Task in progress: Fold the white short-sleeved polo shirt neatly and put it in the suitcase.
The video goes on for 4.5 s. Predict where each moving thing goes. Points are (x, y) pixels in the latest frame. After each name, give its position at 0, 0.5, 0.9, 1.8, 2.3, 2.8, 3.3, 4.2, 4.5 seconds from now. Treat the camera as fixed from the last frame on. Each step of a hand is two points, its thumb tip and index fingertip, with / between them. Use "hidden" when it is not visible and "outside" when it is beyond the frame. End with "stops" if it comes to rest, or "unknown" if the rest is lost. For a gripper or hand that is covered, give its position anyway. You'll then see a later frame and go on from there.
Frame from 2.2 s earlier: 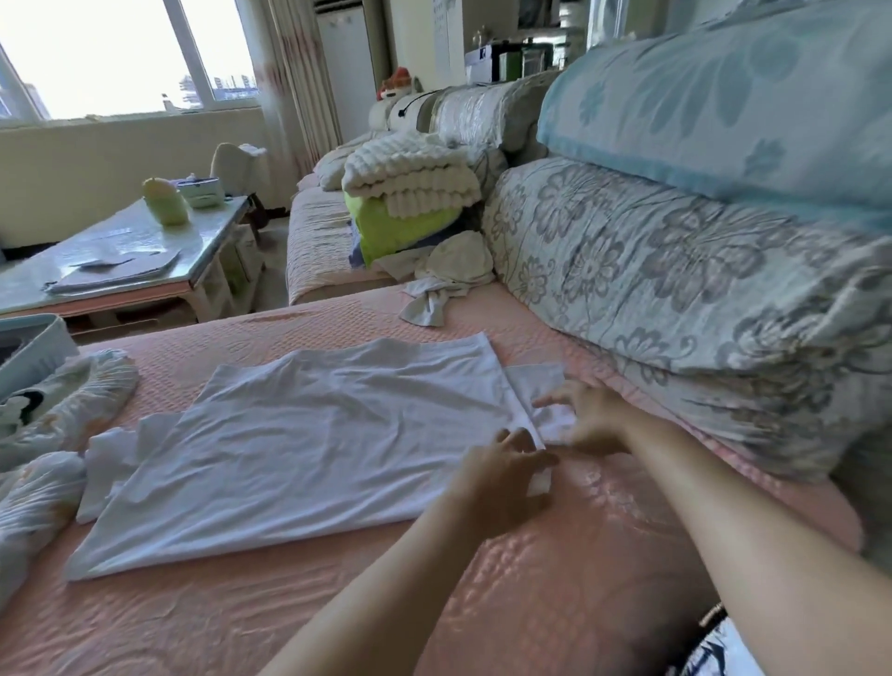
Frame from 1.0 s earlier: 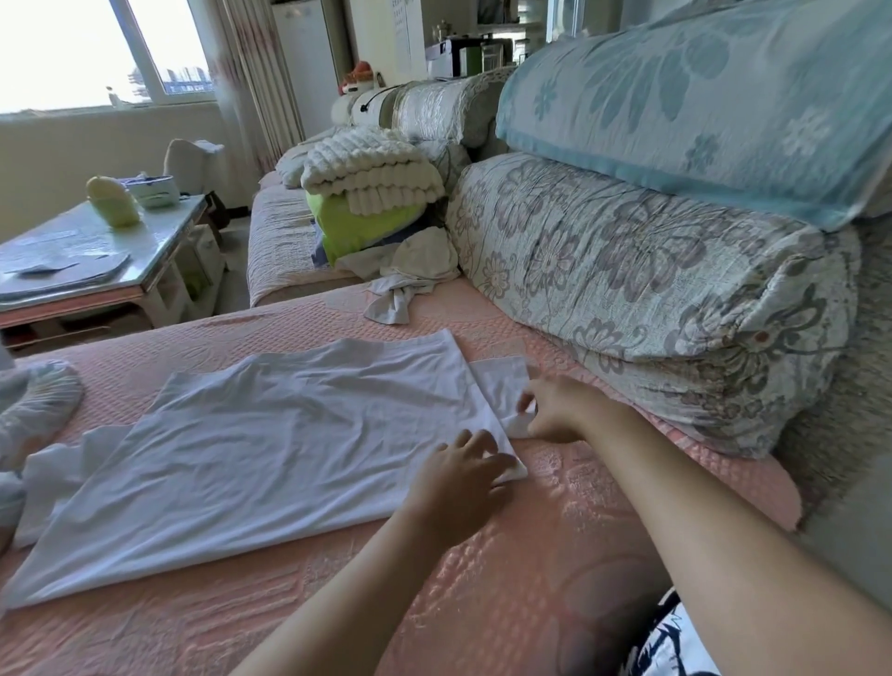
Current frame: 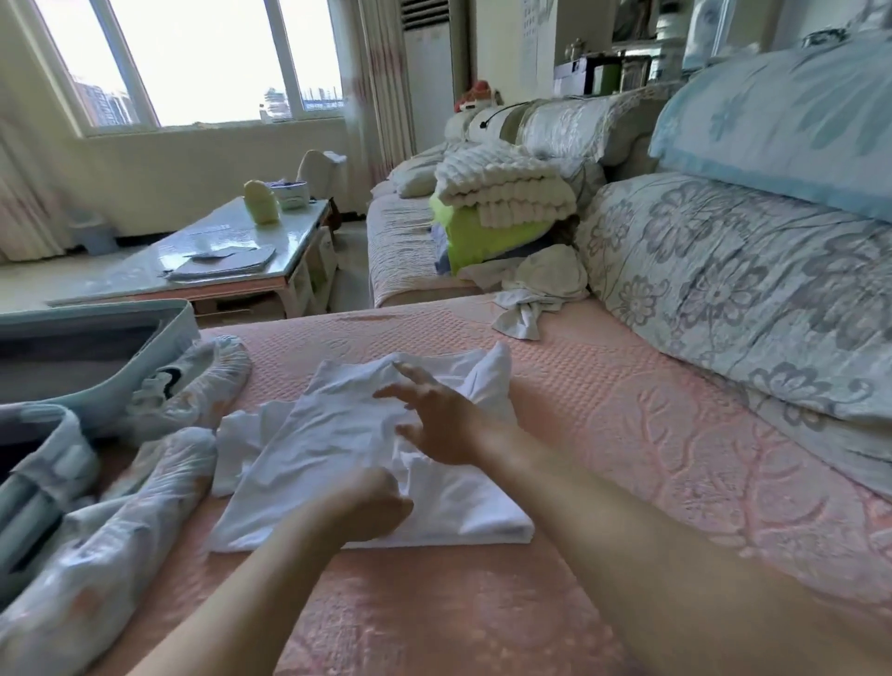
white short-sleeved polo shirt: (369, 449) (386, 438) (397, 469) (396, 464) (385, 457) (381, 461) (370, 449) (376, 461) (384, 467)
left hand: (398, 495)/(389, 514) (420, 462)/(382, 483) (415, 408)/(408, 375) (471, 428)/(476, 428) (365, 398)/(356, 369) (325, 420)/(325, 397) (463, 526)/(470, 480) (471, 427)/(493, 429) (447, 424)/(436, 394)
right hand: (400, 426)/(377, 397) (494, 431)/(491, 414) (477, 380)/(453, 368) (521, 381)/(480, 371) (473, 349)/(447, 320) (467, 378)/(470, 345) (481, 365)/(482, 350) (484, 359)/(475, 347) (457, 390)/(454, 366)

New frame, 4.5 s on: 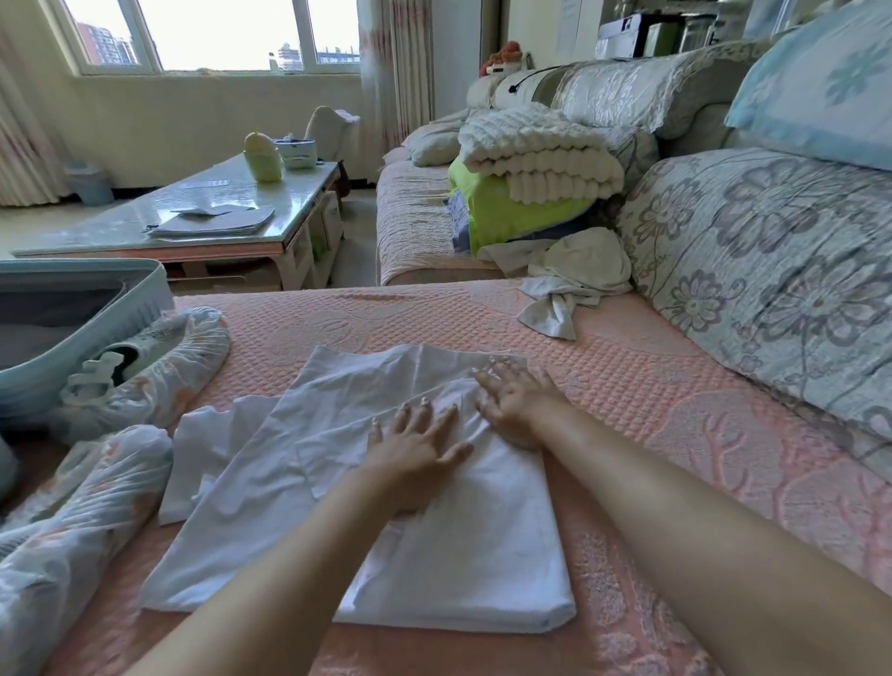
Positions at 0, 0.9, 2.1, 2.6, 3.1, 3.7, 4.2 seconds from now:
white short-sleeved polo shirt: (383, 488) (361, 479) (396, 524) (378, 527) (430, 525) (512, 520) (515, 521)
left hand: (467, 444)/(453, 401) (436, 497)/(436, 438) outside/(485, 592) outside/(287, 616) (352, 499)/(388, 486) (483, 498)/(518, 511) (484, 629)/(509, 617)
right hand: (478, 397)/(475, 365) (442, 435)/(442, 390) (555, 604)/(560, 607) (375, 620)/(368, 545) (465, 534)/(437, 490) (523, 548)/(536, 469) (608, 489)/(602, 477)

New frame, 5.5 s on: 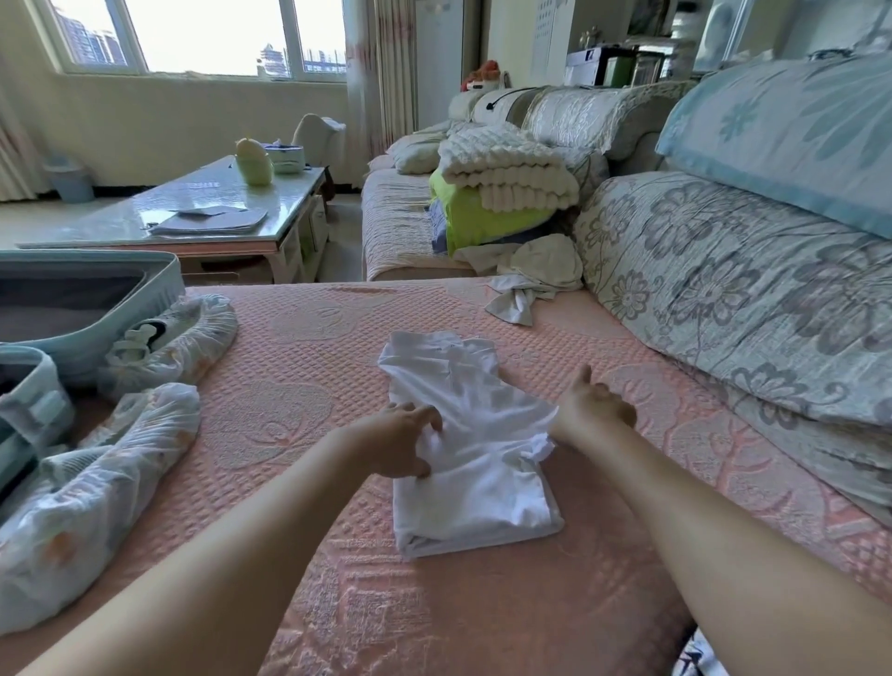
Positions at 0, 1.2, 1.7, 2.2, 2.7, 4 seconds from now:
white short-sleeved polo shirt: (467, 443) (465, 466) (468, 447) (468, 439) (465, 433) (458, 444)
left hand: (429, 469)/(440, 425) (419, 359)/(431, 347) (454, 422)/(454, 383) (444, 572)/(462, 470) (551, 468)/(543, 423) (440, 438)/(437, 401)
right hand: (559, 418)/(593, 364) (460, 372)/(457, 347) (509, 448)/(486, 414) (508, 531)/(513, 515) (558, 405)/(553, 404) (465, 443)/(469, 406)

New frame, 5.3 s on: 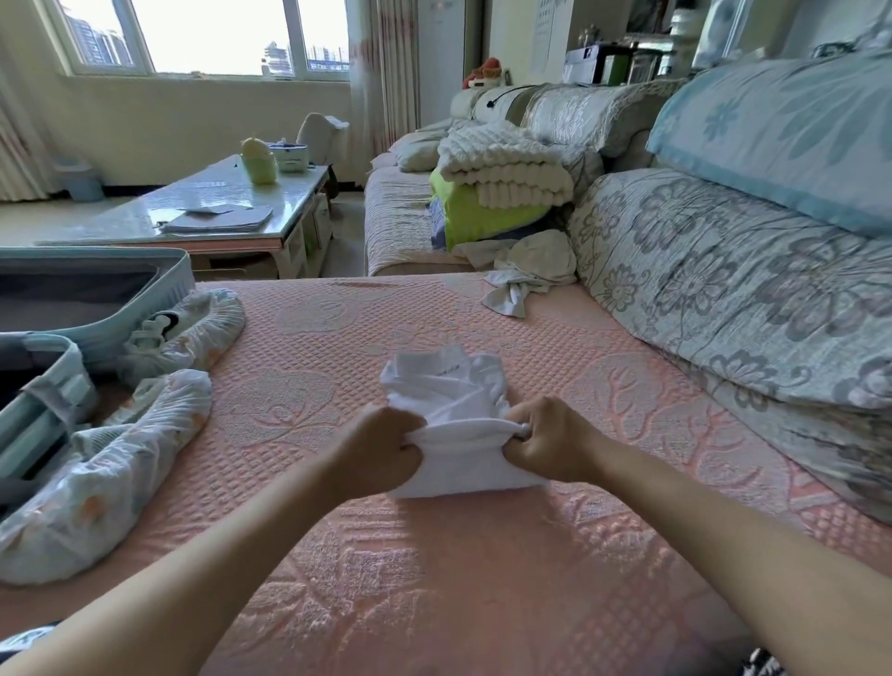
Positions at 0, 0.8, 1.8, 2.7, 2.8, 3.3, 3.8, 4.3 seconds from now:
white short-sleeved polo shirt: (457, 425) (441, 408) (447, 410) (457, 409) (455, 407) (445, 416) (427, 424) (415, 439)
left hand: (408, 449)/(418, 458) (472, 453)/(462, 410) (421, 454)/(429, 442) (465, 404)/(451, 374) (465, 404)/(446, 370) (411, 416)/(432, 372) (432, 404)/(423, 375) (408, 414)/(410, 384)
right hand: (513, 443)/(532, 451) (466, 421)/(450, 407) (501, 445)/(470, 422) (490, 374)/(492, 353) (467, 380)/(464, 360) (454, 404)/(456, 373) (435, 423)/(450, 398) (419, 439)/(420, 396)

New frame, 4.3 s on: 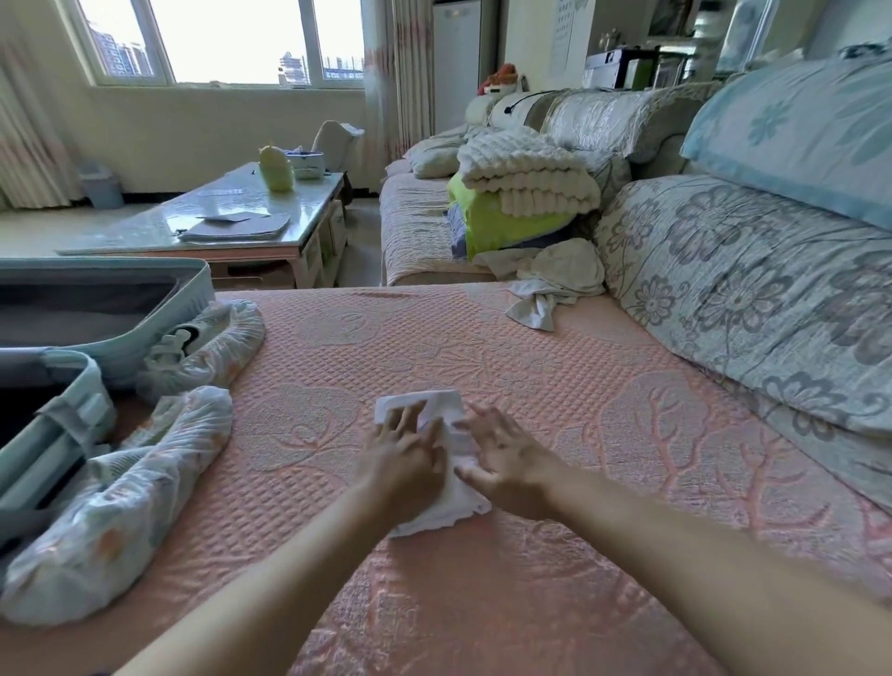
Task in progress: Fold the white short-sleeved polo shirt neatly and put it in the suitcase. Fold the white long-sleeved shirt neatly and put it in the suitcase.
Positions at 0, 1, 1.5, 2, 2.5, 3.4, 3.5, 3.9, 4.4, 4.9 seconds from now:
white short-sleeved polo shirt: (443, 463) (277, 405) (282, 406) (264, 408) stops
white long-sleeved shirt: (555, 275) (555, 275) (555, 275) (555, 275) (555, 275) (550, 281) (545, 287) (507, 334) (496, 351) (498, 363)
left hand: (441, 440)/(441, 406) (255, 413)/(234, 376) (255, 403)/(240, 365) (427, 343)/(423, 312) (517, 325)/(521, 301) (472, 340)/(491, 339) (449, 358)/(470, 355) (352, 361)/(382, 353) (441, 388)/(465, 344) (482, 402)/(482, 329)
right hand: (453, 468)/(452, 419) (260, 405)/(287, 371) (260, 408)/(274, 374) (473, 346)/(475, 329) (537, 317)/(537, 306) (518, 360)/(511, 319) (509, 371)/(502, 306) (432, 383)/(437, 398) (516, 394)/(501, 344) (495, 353)/(495, 372)

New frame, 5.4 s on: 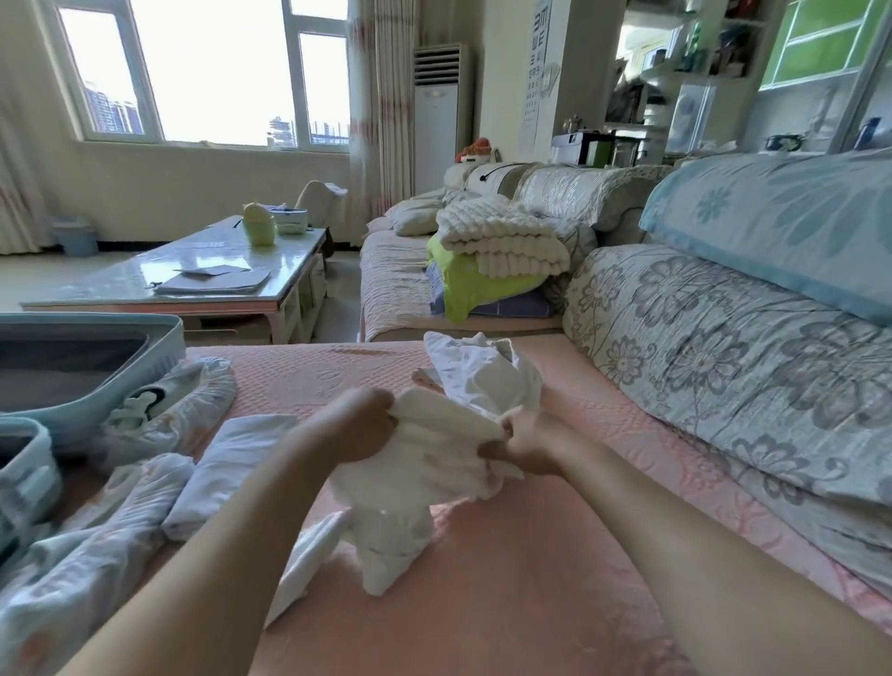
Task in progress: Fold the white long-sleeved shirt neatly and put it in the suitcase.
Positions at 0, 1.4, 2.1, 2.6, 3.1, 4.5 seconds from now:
white long-sleeved shirt: (432, 446) (407, 432) (426, 533) (438, 517) (432, 525) (382, 528)
left hand: (386, 411)/(387, 421) (368, 460)/(390, 464) (397, 469)/(425, 447) (407, 373)/(408, 377) (410, 417)/(416, 386) (295, 477)/(312, 485)
right hand: (473, 452)/(492, 452) (473, 466)/(450, 459) (456, 488)/(454, 438) (477, 366)/(481, 380) (471, 425)/(460, 403) (404, 593)/(409, 591)

